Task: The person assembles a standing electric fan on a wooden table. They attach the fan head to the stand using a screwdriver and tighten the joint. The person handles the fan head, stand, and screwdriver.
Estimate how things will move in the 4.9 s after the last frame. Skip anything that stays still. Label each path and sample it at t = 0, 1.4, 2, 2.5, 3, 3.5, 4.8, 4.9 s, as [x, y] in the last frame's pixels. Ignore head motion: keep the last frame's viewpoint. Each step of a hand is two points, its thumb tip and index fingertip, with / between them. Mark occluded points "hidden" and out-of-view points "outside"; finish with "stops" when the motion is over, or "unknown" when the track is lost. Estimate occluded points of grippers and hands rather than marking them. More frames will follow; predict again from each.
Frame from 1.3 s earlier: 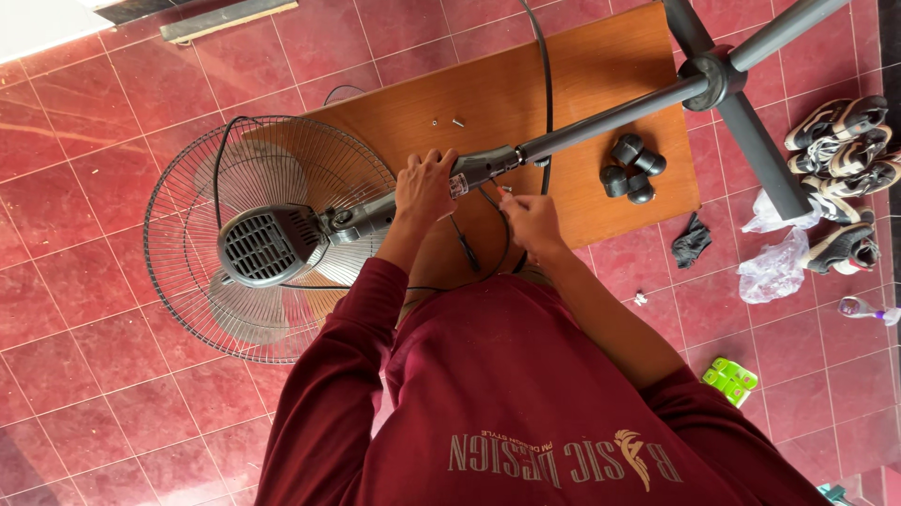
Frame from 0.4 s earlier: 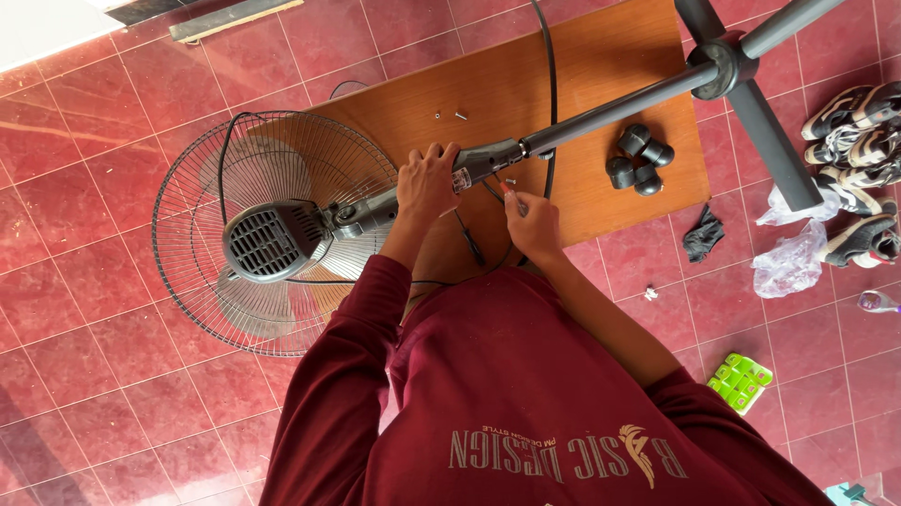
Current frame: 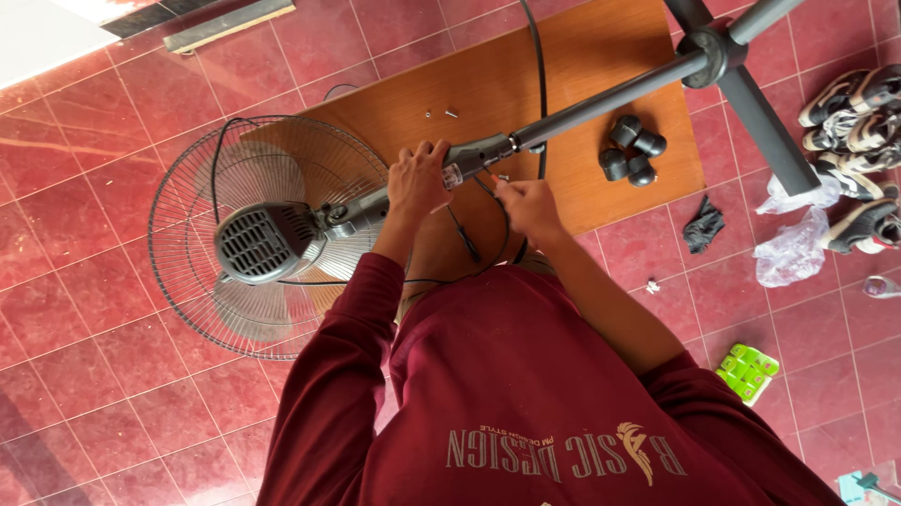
clear and red screwdriver: [500, 183] [527, 179] [512, 175] [507, 175] [505, 174] [502, 179] [508, 186] [509, 188]
right hand: [502, 183]/[502, 201] [524, 180]/[530, 177] [509, 176]/[516, 180] [505, 181]/[514, 177] [510, 169]/[509, 172] [505, 176]/[503, 199] [504, 183]/[506, 203] [503, 185]/[509, 202]

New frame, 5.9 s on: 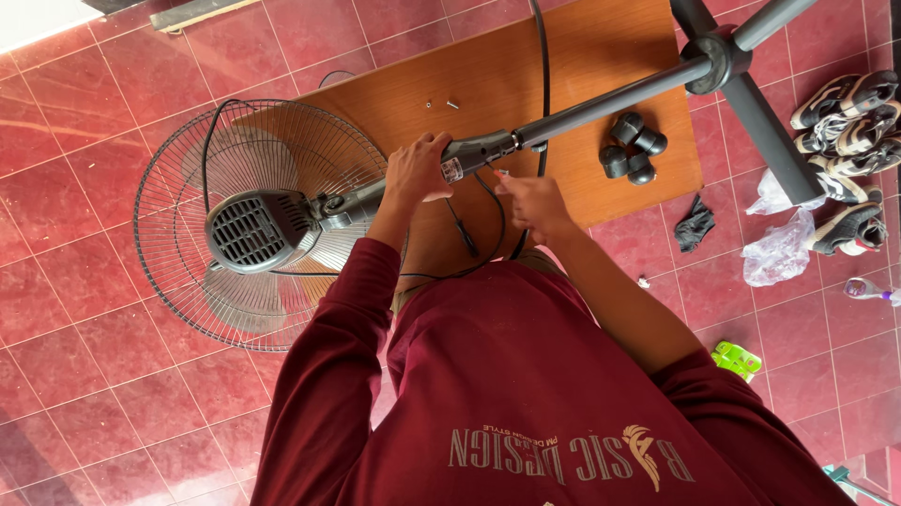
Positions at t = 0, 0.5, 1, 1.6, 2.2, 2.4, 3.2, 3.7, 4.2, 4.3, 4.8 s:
gray standing fan: [466, 156] [468, 157] [468, 156] [473, 155] [475, 160] [475, 162] [489, 160] [480, 159] stops
clear and red screwdriver: [501, 177] [498, 185] [502, 177] [503, 183] [568, 190] [558, 192] [551, 198] [556, 190] [544, 194] [541, 192] [550, 212]
left hand: [444, 190]/[448, 143] [445, 192]/[448, 145] [444, 191]/[449, 145] [449, 189]/[452, 143] [453, 196]/[461, 150] [454, 198]/[462, 155] [488, 189]/[478, 129] [531, 177]/[528, 167] [517, 185]/[513, 176] [510, 183]/[508, 178] [504, 195]/[505, 196]
right hand: [504, 179]/[502, 192] [499, 192]/[500, 189] [509, 176]/[502, 192] [503, 192]/[505, 187] [568, 194]/[566, 188] [563, 197]/[559, 189] [561, 198]/[550, 194] [570, 199]/[556, 187] [547, 209]/[547, 189] [545, 206]/[545, 187] [559, 220]/[552, 215]

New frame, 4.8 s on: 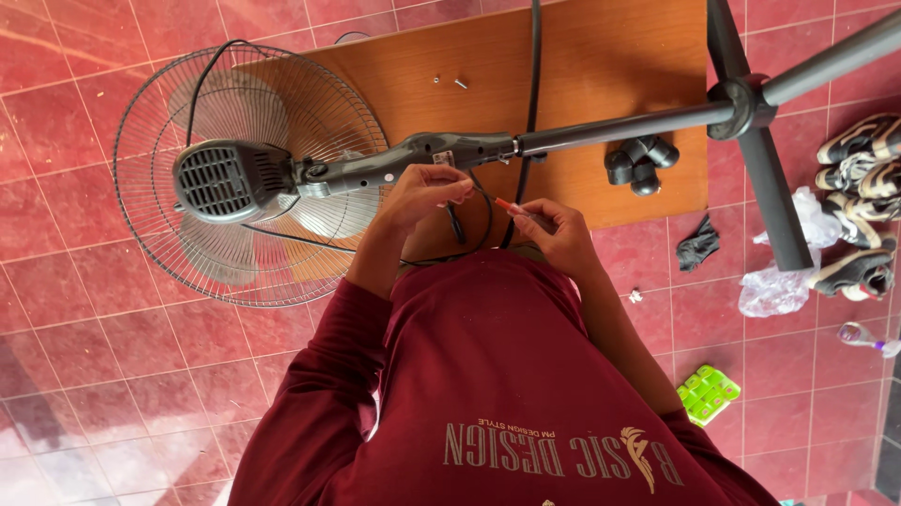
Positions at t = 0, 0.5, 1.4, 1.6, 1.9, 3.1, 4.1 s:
gray standing fan: [453, 150] [453, 150] [447, 138] [449, 139] [449, 140] [437, 142] [440, 144]
clear and red screwdriver: [511, 208] [520, 201] [500, 177] [498, 170] [494, 165] [474, 167] [476, 157]
left hand: [467, 185]/[469, 186] [444, 150]/[444, 145] [418, 166]/[422, 124] [418, 164]/[422, 125] [418, 164]/[422, 124] [407, 169]/[408, 116] [401, 169]/[414, 125]
right hand: [518, 218]/[514, 211] [521, 207]/[516, 210] [497, 179]/[502, 174] [492, 170]/[495, 164] [485, 162]/[488, 158] [478, 160]/[470, 165] [470, 167]/[484, 171]

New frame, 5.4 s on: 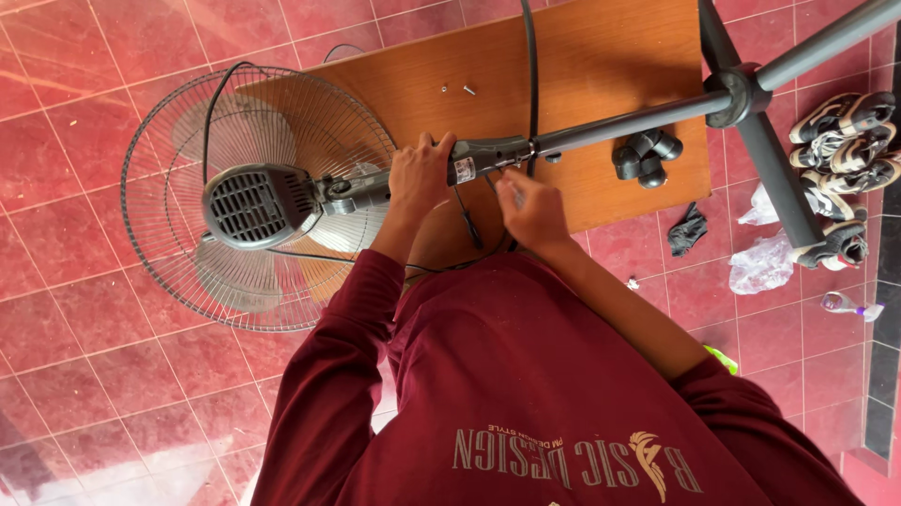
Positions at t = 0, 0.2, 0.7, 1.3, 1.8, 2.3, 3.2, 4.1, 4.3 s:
clear and red screwdriver: [511, 186] [522, 194] [513, 180] [537, 187] [483, 166] [476, 171] [473, 166] [479, 174] [483, 180]
left hand: [439, 187]/[450, 139] [440, 187]/[451, 139] [440, 186]/[452, 139] [446, 198]/[442, 127] [446, 195]/[422, 143] [447, 195]/[421, 145] stops
right hand: [510, 181]/[509, 170] [526, 180]/[512, 187] [513, 188]/[514, 172] [533, 189]/[540, 179] [480, 173]/[485, 163] [474, 178]/[477, 167] [479, 162]/[473, 170] [474, 171]/[477, 180] [489, 175]/[477, 181]

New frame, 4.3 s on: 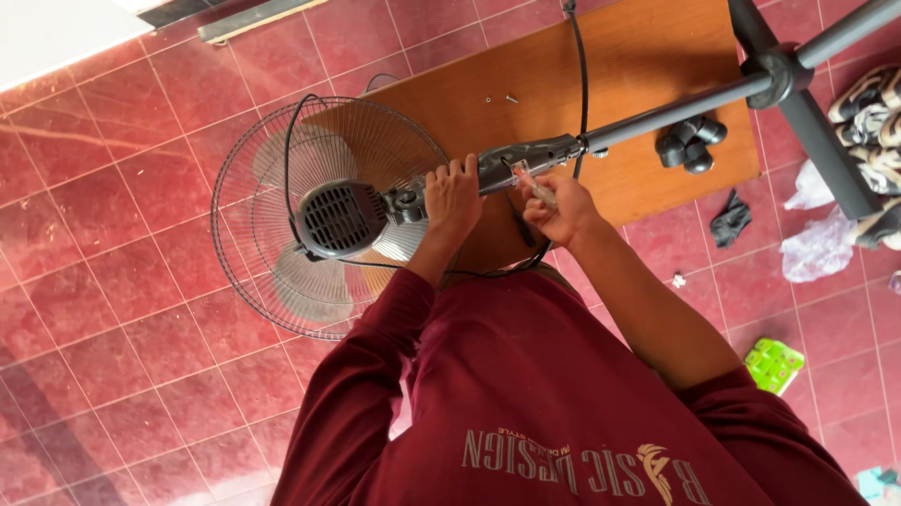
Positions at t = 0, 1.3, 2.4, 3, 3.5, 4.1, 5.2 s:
left hand: [482, 194]/[469, 158] [511, 177]/[510, 170] [477, 200]/[458, 179] [479, 201]/[459, 179] [475, 199]/[459, 181] [475, 195]/[460, 179] [515, 182]/[515, 162]
right hand: [535, 177]/[524, 184] [542, 169]/[528, 187] [533, 170]/[528, 181] [520, 190]/[529, 191] [539, 184]/[534, 188] [522, 180]/[527, 188] [541, 169]/[523, 188]

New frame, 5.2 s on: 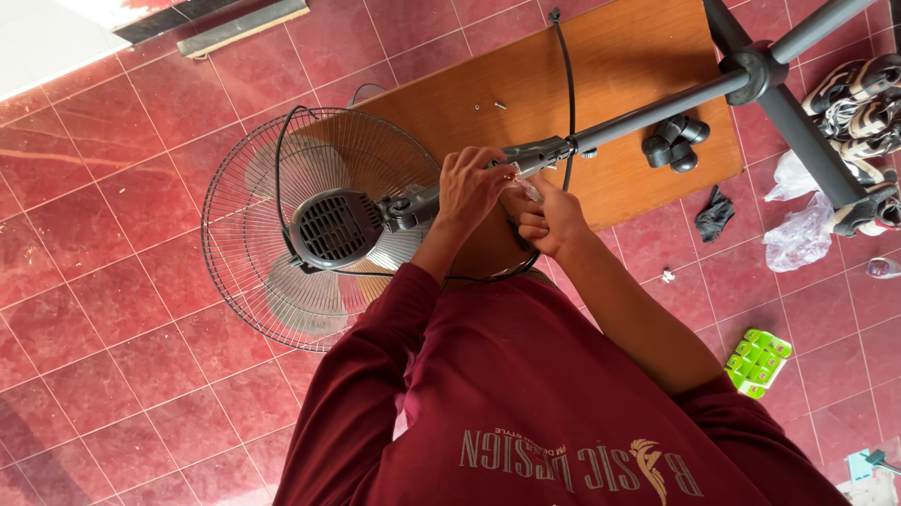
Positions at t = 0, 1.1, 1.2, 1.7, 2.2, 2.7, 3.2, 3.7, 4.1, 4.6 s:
clear and red screwdriver: [524, 184] [517, 183] [517, 191] [510, 173] [518, 183] [512, 182] [525, 179] [526, 185] [515, 176] [519, 183]
left hand: [511, 183]/[511, 163] [512, 185]/[514, 175] [515, 186]/[515, 175] [501, 183]/[500, 149] [511, 181]/[510, 159] [507, 176]/[506, 169] [512, 182]/[505, 137] [514, 176]/[509, 169] stops
right hand: [536, 169]/[519, 189] [524, 177]/[520, 188] [526, 172]/[514, 189] [512, 182]/[514, 170] [520, 174]/[512, 191] [504, 191]/[514, 178] [524, 184]/[532, 186] [536, 179]/[531, 189] [513, 187]/[516, 177] [525, 173]/[520, 191]

